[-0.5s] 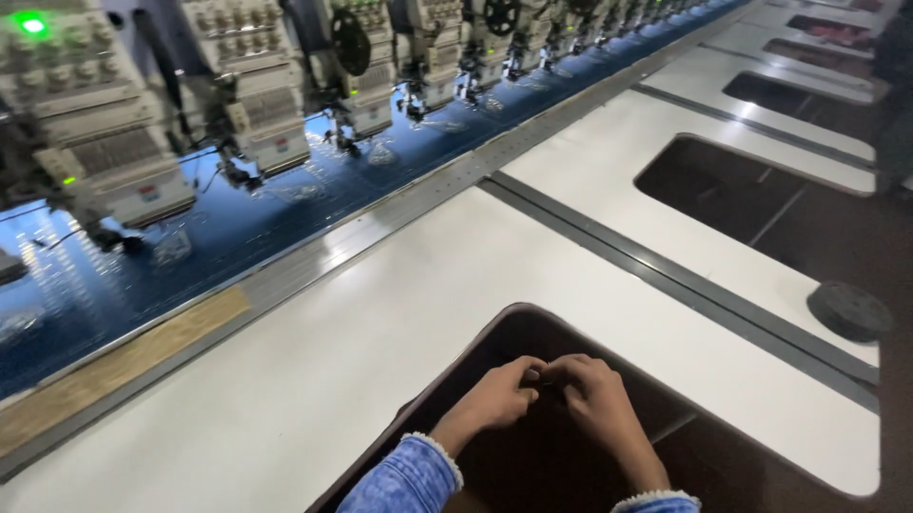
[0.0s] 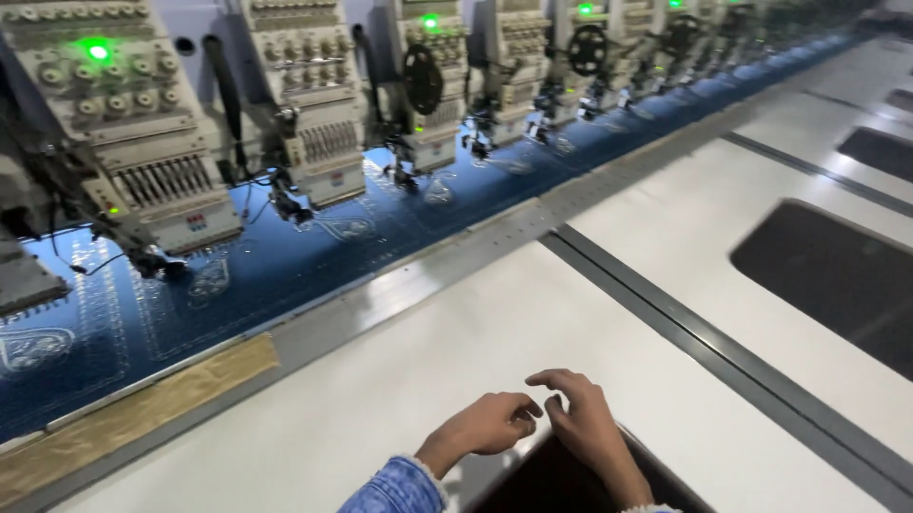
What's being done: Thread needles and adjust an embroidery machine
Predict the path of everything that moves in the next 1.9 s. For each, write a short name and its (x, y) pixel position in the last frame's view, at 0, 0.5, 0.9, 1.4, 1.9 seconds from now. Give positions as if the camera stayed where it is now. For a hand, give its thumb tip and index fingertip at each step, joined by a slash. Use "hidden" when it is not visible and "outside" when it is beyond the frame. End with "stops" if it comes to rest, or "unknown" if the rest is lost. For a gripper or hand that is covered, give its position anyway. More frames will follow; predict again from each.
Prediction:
left hand: (527, 423)/(538, 416) (417, 271)/(420, 267) (396, 204)/(398, 206) (395, 201)/(393, 205) (380, 200)/(376, 209)
right hand: (556, 404)/(529, 384) (429, 263)/(416, 255) (420, 208)/(415, 199) (411, 208)/(405, 201) (411, 208)/(403, 200)

